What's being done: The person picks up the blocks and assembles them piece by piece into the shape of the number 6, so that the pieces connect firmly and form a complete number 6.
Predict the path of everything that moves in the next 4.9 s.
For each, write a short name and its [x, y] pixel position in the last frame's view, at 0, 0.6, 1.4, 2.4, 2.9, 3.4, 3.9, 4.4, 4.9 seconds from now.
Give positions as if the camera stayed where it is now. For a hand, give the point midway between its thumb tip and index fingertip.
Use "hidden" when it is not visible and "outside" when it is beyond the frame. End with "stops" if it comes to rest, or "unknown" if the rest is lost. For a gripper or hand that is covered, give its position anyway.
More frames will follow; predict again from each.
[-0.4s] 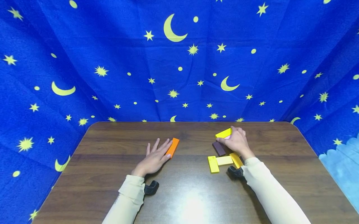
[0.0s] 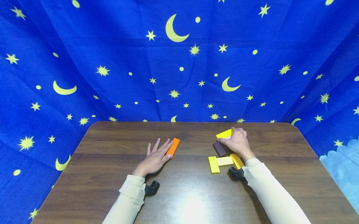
yellow block: [224, 134] [222, 132] [212, 132] [197, 131] [193, 132] [189, 131] [185, 131] stops
right hand: [225, 133] [222, 131] [212, 131] [197, 131] [192, 131] [188, 131] [183, 130] stops

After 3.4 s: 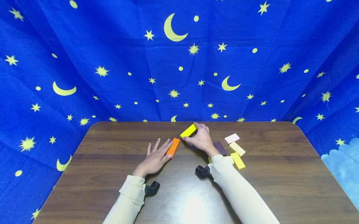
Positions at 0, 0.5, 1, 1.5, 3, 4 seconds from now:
right hand: [188, 130] [183, 130] [182, 130] [182, 130] [185, 128] [197, 129]

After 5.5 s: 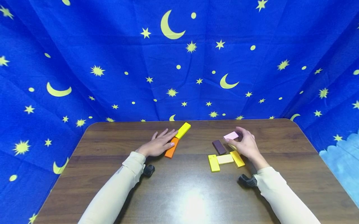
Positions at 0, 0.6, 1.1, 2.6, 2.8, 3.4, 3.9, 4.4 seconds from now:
pink block: [231, 136] [231, 136] [231, 136] [225, 136] [223, 136] [215, 139] [206, 143] [198, 148]
right hand: [231, 134] [229, 137] [230, 137] [224, 135] [222, 136] [214, 140] [205, 143] [196, 148]

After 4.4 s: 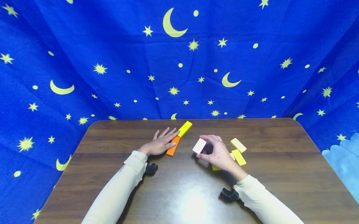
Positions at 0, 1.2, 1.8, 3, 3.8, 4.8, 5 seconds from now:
pink block: [199, 146] [180, 160] [174, 163] [170, 166] stops
right hand: [198, 147] [178, 160] [171, 164] [167, 166] stops

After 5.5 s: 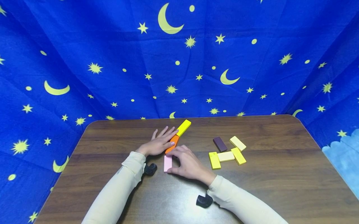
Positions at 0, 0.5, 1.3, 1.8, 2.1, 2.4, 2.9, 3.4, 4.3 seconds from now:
right hand: [165, 163] [166, 163] [181, 153] [197, 144] [206, 140] [213, 138] [219, 138] [219, 141] [218, 144]

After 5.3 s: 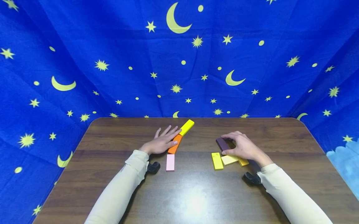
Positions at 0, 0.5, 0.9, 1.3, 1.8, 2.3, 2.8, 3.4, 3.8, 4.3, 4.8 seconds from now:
dark purple block: [223, 144] [223, 143] [223, 142] [220, 144] [214, 149] [208, 157] [201, 165] [194, 173] [190, 177] [184, 180] [181, 183]
right hand: [221, 145] [221, 144] [221, 143] [218, 145] [212, 150] [206, 158] [198, 166] [191, 174] [186, 178] [180, 181] [177, 184]

